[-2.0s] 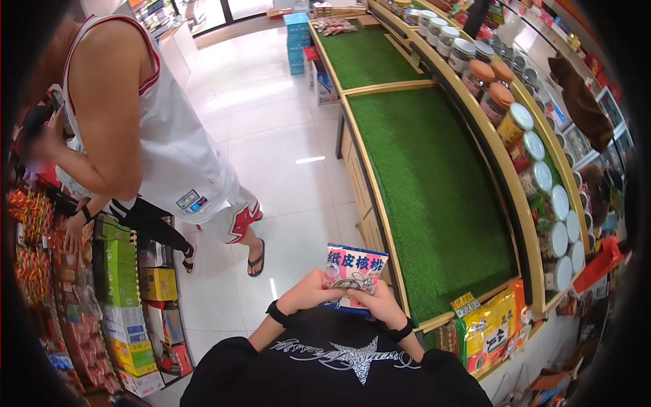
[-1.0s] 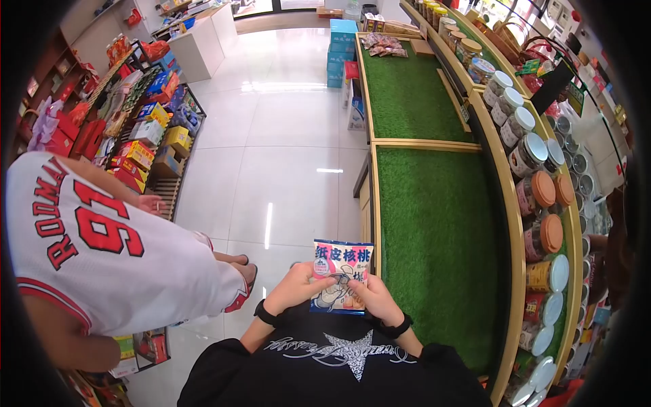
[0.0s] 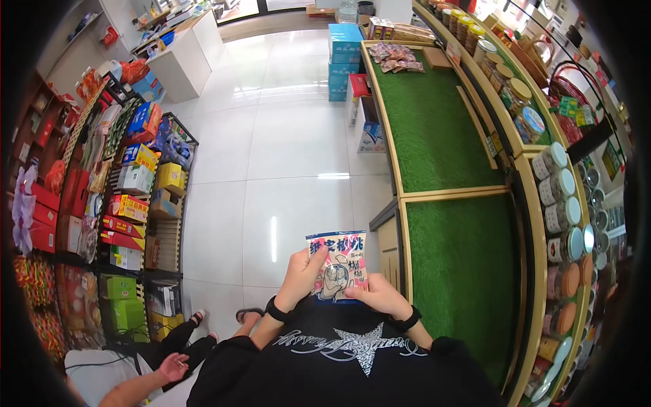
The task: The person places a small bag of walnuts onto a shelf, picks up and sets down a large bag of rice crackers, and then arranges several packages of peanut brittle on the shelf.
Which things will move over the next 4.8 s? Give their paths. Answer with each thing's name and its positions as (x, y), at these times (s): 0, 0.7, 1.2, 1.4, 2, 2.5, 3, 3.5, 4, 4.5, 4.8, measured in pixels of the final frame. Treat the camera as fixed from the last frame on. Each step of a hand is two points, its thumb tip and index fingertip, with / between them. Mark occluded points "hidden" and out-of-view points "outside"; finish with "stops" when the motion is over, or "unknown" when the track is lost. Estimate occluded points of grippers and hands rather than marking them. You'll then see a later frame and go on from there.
small pink and blue walnut bag: (338, 267) (376, 91) (379, 55) (363, 38) (317, 9) outside outside (390, 5) (390, 39) (396, 38) (391, 52)
left hand: (323, 250)/(328, 256) (368, 147)/(365, 147) (373, 119)/(370, 119) (359, 92)/(359, 93) (310, 63)/(311, 65) (317, 40)/(318, 40) (349, 23)/(348, 26) (379, 31)/(383, 33) (382, 62)/(382, 64) (378, 65)/(385, 65) (372, 68)/(381, 71)
right hand: (347, 287)/(343, 284) (374, 151)/(370, 152) (378, 118)/(374, 121) (366, 97)/(363, 101) (326, 56)/(322, 59) (327, 38)/(325, 41) (363, 28)/(366, 30) (386, 41)/(391, 44) (385, 61)/(385, 69) (383, 66)/(384, 72) (385, 68)/(386, 73)

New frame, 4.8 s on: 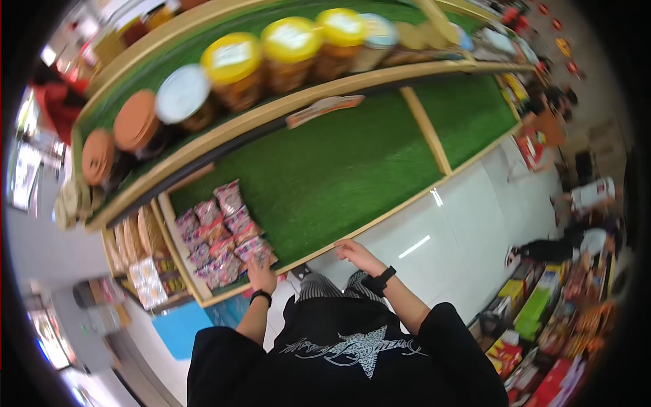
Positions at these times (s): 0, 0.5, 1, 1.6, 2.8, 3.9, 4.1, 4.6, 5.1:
small pink and blue walnut bag: (255, 252) (270, 246) stops
left hand: (271, 272)/(268, 257) (352, 247)/(340, 235) (487, 241)/(487, 237) (529, 194)/(529, 193) (554, 169)/(550, 163) (554, 114)/(550, 120) (553, 113)/(548, 118) (560, 126)/(555, 125) (553, 111)/(549, 107)
right hand: (338, 250)/(333, 245) (468, 251)/(462, 244) (511, 269)/(508, 263) (534, 234)/(533, 230) (564, 209)/(563, 206) (571, 163)/(565, 162) (567, 156)/(565, 154) (572, 155)/(569, 154) (565, 134)/(563, 132)

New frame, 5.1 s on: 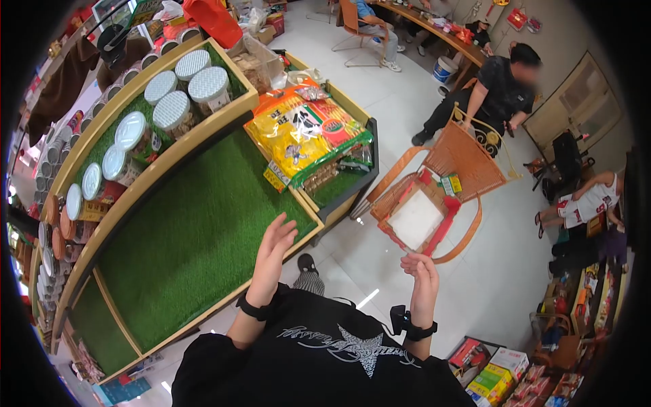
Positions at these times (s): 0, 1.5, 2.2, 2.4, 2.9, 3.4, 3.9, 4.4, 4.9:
small pink and blue walnut bag: (309, 92) (302, 119) (318, 159) (304, 205) (293, 337) (238, 369) (185, 365) (162, 384) outside
left hand: (288, 238)/(286, 217) (297, 121)/(302, 129) (313, 160)/(315, 163) (303, 207)/(307, 210) (294, 351)/(288, 346) (239, 383)/(239, 379) (197, 371)/(208, 370) (167, 392)/(172, 390) outside
right hand: (419, 263)/(410, 257) (315, 118)/(308, 105) (318, 151)/(318, 160) (305, 198)/(304, 205) (302, 343)/(300, 341) (242, 370)/(245, 370) (175, 369)/(178, 367) (149, 389)/(154, 389) outside

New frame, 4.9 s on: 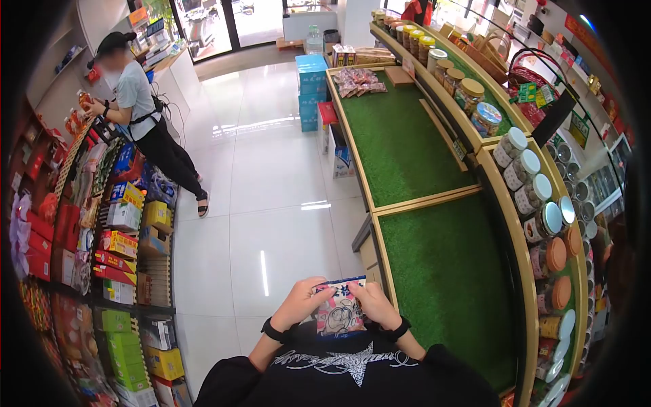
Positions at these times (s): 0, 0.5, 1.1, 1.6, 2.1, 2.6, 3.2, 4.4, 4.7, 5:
small pink and blue walnut bag: (340, 306) (339, 215) (353, 155) (320, 106) (293, 87) (308, 57) (343, 60) (348, 91) (352, 92) (345, 91)
left hand: (332, 292)/(330, 296) (331, 218)/(329, 220) (348, 165)/(340, 172) (312, 103)/(310, 114) (285, 89)/(288, 94) (305, 62)/(304, 65) (337, 63)/(337, 64) (341, 93)/(343, 91) (343, 97)/(348, 94) (339, 96)/(343, 91)
right hand: (350, 285)/(348, 298) (348, 195)/(346, 209) (354, 148)/(350, 153) (325, 102)/(324, 106) (297, 96)/(299, 97) (313, 64)/(312, 67) (344, 67)/(347, 69) (339, 96)/(344, 100) (345, 93)/(351, 97) (339, 95)/(343, 102)

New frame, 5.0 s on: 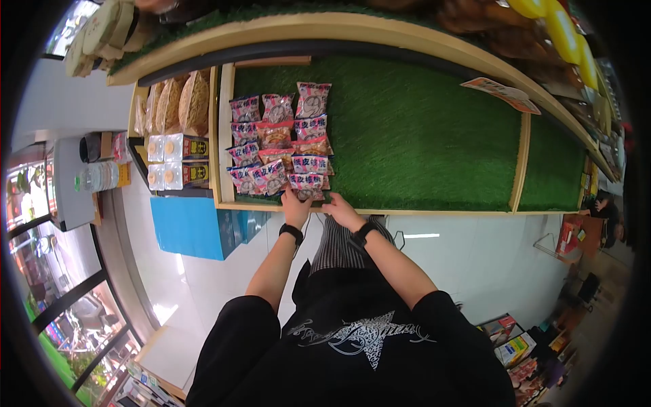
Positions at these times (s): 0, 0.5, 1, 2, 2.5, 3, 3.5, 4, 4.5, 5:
left hand: (310, 199)/(288, 183) (355, 223)/(350, 210) (503, 266)/(505, 250) (558, 267)/(560, 259) (563, 257)/(564, 252) (569, 273)/(571, 267) (577, 284)/(579, 280) (593, 265)/(594, 263) (594, 250)/(595, 246) (600, 250)/(601, 246)
right hand: (322, 206)/(327, 193) (445, 238)/(444, 229) (522, 300)/(524, 294) (582, 348)/(587, 352) (600, 317)/(604, 320) (566, 327)/(568, 327) (562, 317)/(562, 316) (580, 299)/(580, 298) (587, 274)/(587, 273) (593, 272)/(593, 270)

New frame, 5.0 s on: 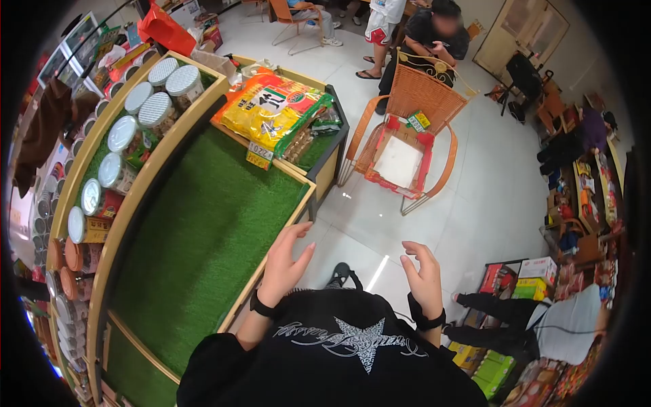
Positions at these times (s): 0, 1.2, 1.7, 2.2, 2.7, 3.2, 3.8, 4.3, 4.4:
large yellow and orange rice cracker bag: (270, 108) (270, 108) (270, 108) (267, 106) (279, 116) (265, 147) (315, 328) (358, 371) (350, 378)
left hand: (311, 246)/(308, 226) (269, 133)/(261, 125) (253, 136)/(252, 140) (267, 135)/(265, 144) (284, 145)/(284, 150) (285, 182)/(280, 187) (392, 333)/(385, 338) (424, 348)/(418, 351) (416, 357)/(411, 359)
right hand: (404, 259)/(407, 246) (348, 121)/(346, 116) (320, 85)/(318, 86) (307, 90)/(313, 93) (321, 105)/(322, 109) (307, 115)/(304, 116) (317, 253)/(308, 252) (330, 318)/(321, 316) (320, 326)/(311, 324)

